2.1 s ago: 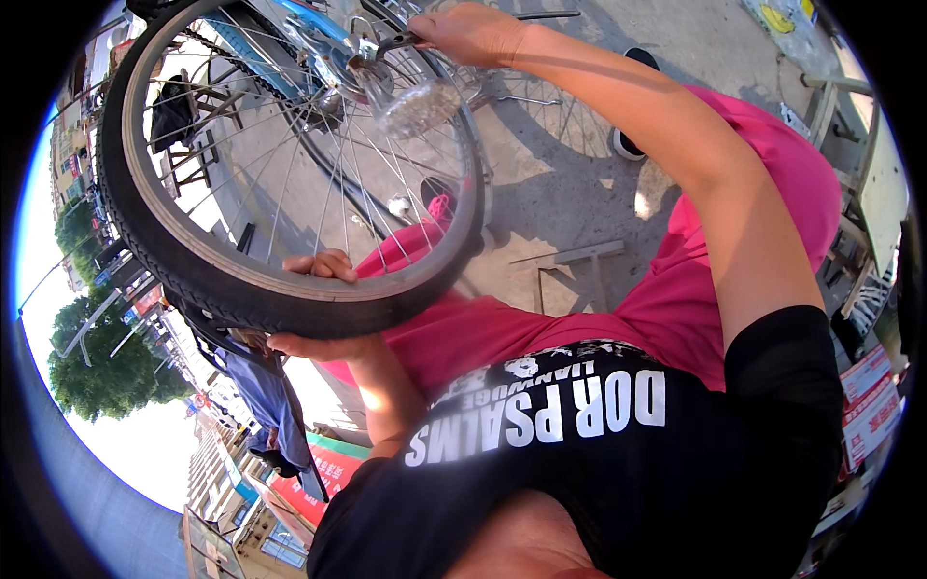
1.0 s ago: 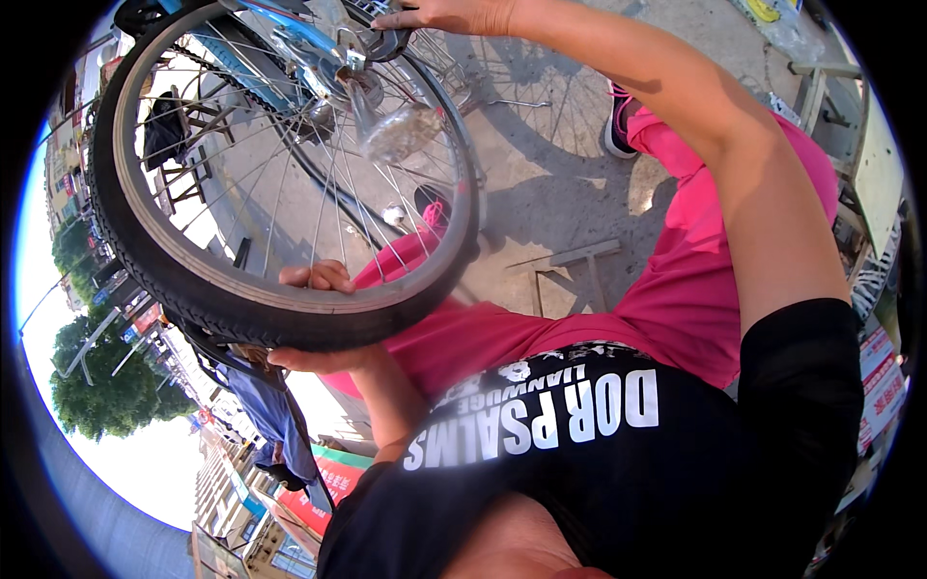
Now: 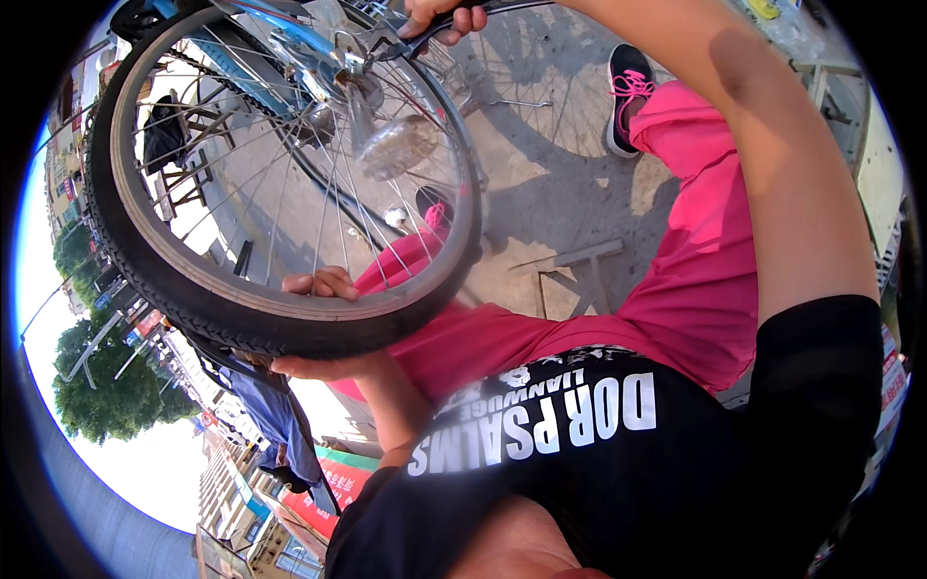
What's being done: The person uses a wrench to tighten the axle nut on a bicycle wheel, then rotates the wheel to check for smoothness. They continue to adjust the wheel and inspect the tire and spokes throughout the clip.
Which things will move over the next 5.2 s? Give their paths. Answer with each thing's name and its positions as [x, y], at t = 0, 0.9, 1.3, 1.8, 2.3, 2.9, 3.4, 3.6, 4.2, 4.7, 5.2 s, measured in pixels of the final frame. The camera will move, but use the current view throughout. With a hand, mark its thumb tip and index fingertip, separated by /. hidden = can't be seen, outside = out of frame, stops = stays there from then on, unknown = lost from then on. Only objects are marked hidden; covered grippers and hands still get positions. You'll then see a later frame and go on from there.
adjustable wrench: [432, 29] [394, 37] [391, 42] [390, 48] [392, 45] [390, 43] [417, 42] [422, 39] [396, 39] [388, 51] [387, 49]
right hand: [410, 35]/[436, 44] [405, 17]/[373, 25] [417, 34]/[408, 30] [418, 44]/[422, 29] [404, 50]/[414, 45] [405, 50]/[407, 40] [404, 48]/[433, 48] [402, 47]/[435, 48] [421, 42]/[415, 33] stops

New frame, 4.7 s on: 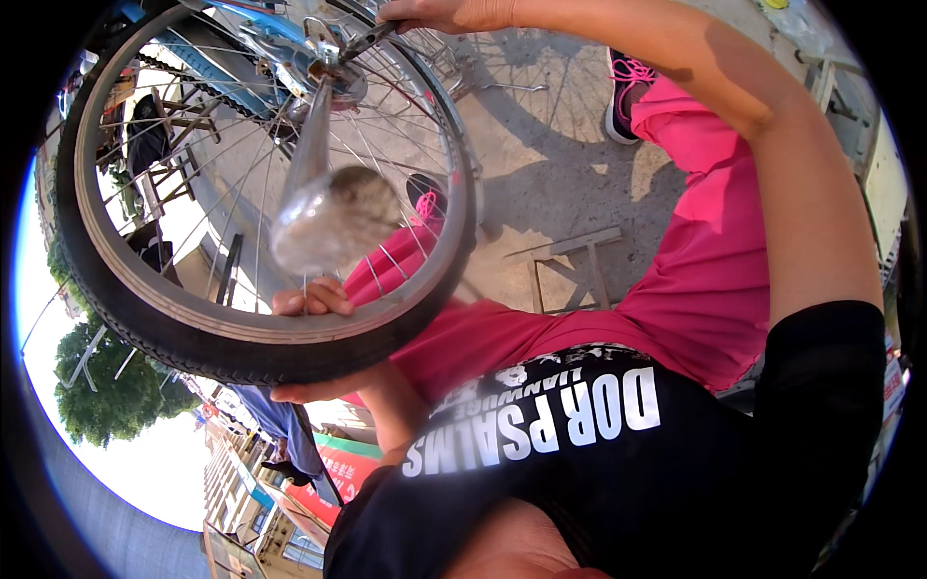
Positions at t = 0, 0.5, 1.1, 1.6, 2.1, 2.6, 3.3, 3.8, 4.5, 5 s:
adjustable wrench: [371, 36] [370, 35] [376, 28] [379, 36] outside [440, 16] [392, 42] [386, 40] [402, 51] [414, 51]
left hand: [272, 408]/[294, 293] [273, 408]/[295, 293] [273, 410]/[290, 295] [277, 403]/[295, 291] [286, 393]/[313, 284] [279, 379]/[308, 278] [292, 402]/[313, 291] [294, 400]/[315, 288] [291, 369]/[316, 269] [297, 378]/[320, 275]
right hand: [406, 29]/[406, 18] [403, 29]/[403, 15] [383, 29]/[415, 22] [364, 21]/[401, 23] [383, 28]/[407, 8] [436, 33]/[443, 21] [386, 44]/[381, 32] [387, 45]/[385, 31] [413, 75]/[431, 73] [423, 68]/[443, 72]

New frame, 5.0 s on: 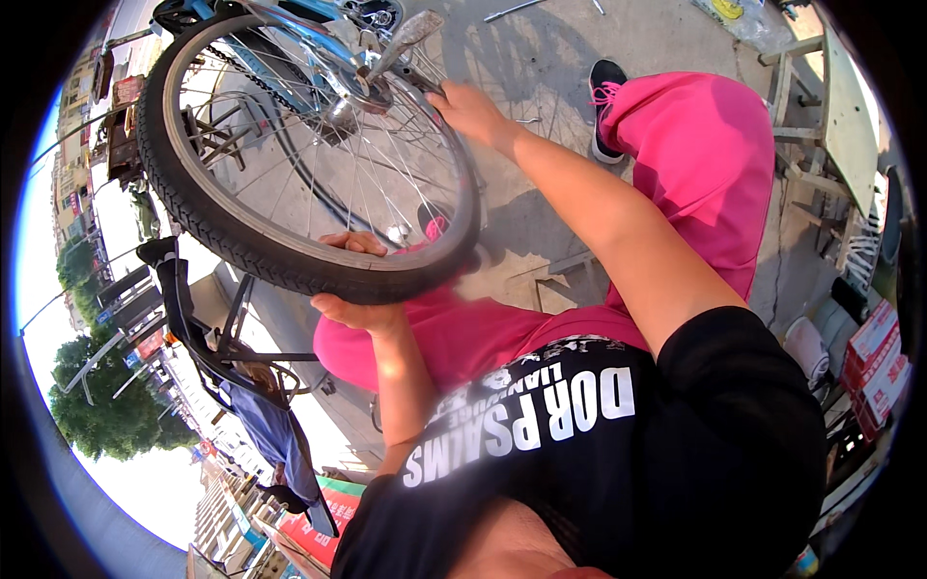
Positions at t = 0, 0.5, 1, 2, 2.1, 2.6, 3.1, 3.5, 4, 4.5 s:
adjustable wrench: [424, 84] [426, 77] [407, 66] [394, 64] [392, 63] [385, 71] [397, 70] [422, 81] [446, 112] [442, 114]
left hand: [310, 312]/[342, 236] [307, 325]/[340, 241] [315, 337]/[348, 244] [313, 337]/[339, 253] [314, 337]/[339, 254] [321, 329]/[351, 243] [317, 330]/[346, 247] [322, 334]/[355, 247] [327, 308]/[357, 237] [333, 295]/[363, 228]
right hand: [432, 97]/[448, 102] [425, 95]/[432, 90] [412, 71]/[411, 63] [389, 67]/[393, 57] [385, 66]/[386, 55] [382, 70]/[382, 61] [409, 65]/[407, 56] [437, 90]/[441, 87] [462, 134]/[478, 137] [447, 148]/[470, 163]

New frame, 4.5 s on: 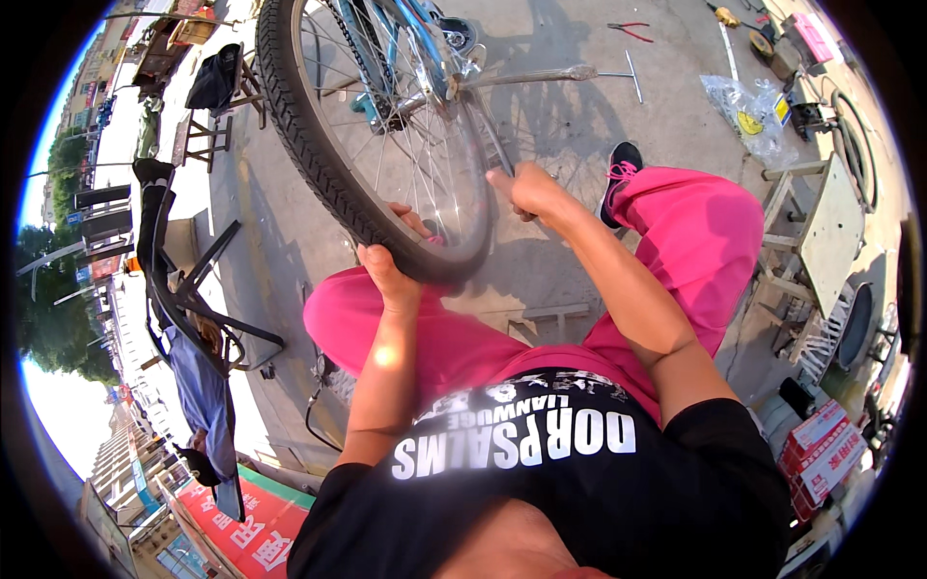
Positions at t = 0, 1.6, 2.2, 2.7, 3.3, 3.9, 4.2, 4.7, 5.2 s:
adjustable wrench: [495, 142] [465, 88] [466, 88] [476, 111] [503, 124] [478, 94] [470, 83] stops
left hand: [368, 254]/[406, 209] [357, 285]/[404, 221] [355, 282]/[404, 220] [353, 269]/[400, 216] [358, 266]/[405, 215] [363, 283]/[409, 221] stops
right hand: [490, 171]/[502, 192] [468, 89]/[468, 83] [471, 92]/[475, 89] [482, 126]/[489, 131] [510, 140]/[513, 140] [485, 99]/[486, 91] [477, 83]/[477, 75] [472, 84]/[474, 75] [469, 82]/[469, 74]

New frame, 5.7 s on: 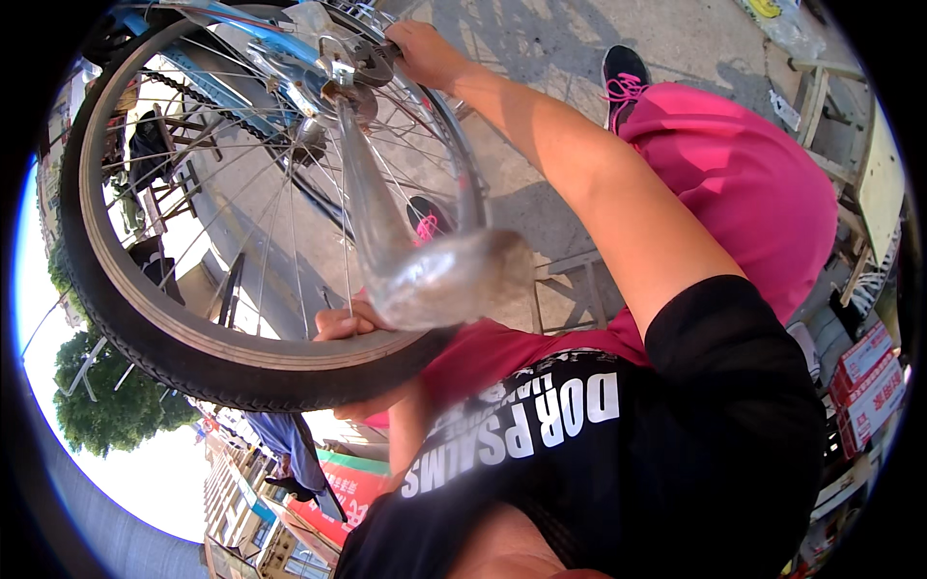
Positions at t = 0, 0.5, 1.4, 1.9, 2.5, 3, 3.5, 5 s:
adjustable wrench: [385, 56] [400, 51] [431, 87] [409, 83] [449, 81] [397, 51] [360, 42] [444, 81]
left hand: [337, 431]/[354, 323] [337, 431]/[355, 323] [331, 399]/[353, 305] [328, 397]/[353, 303] [337, 420]/[354, 315] [334, 429]/[353, 320] [339, 435]/[355, 324] [345, 414]/[366, 310]
right hand: [392, 52]/[391, 44] [405, 54]/[413, 47] [454, 113]/[464, 110] [416, 99]/[429, 92] [440, 71]/[451, 64] [392, 60]/[386, 50] [361, 42]/[353, 33] [455, 96]/[466, 92]

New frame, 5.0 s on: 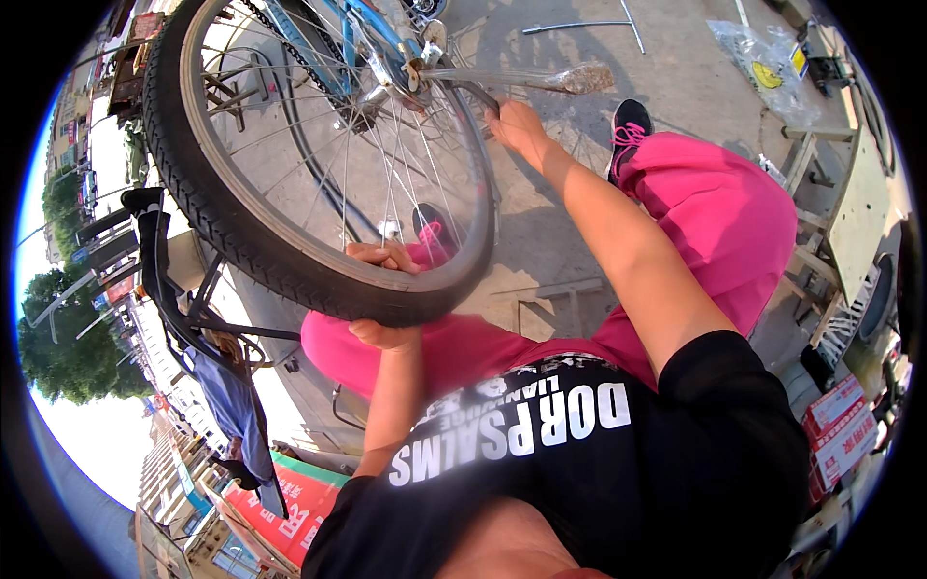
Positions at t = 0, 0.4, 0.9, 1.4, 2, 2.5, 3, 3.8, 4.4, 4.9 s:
adjustable wrench: [482, 97] [488, 118] [488, 129] [491, 128] [472, 70] [452, 72] [447, 70] [438, 65] [453, 80] [463, 99]
left hand: [349, 339]/[389, 253] [346, 315]/[381, 239] [337, 334]/[382, 246] [335, 349]/[381, 255] [345, 357]/[379, 260] [349, 357]/[383, 263] [349, 357]/[384, 263] [349, 356]/[385, 269] [347, 352]/[383, 261] [341, 341]/[379, 256]
right hand: [489, 111]/[498, 112] [496, 144]/[508, 147] [462, 82]/[456, 115] [458, 81]/[456, 108] [452, 71]/[454, 84] [454, 72]/[451, 85] [449, 71]/[451, 86] [446, 73]/[443, 84] [461, 93]/[466, 95] [469, 118]/[484, 128]

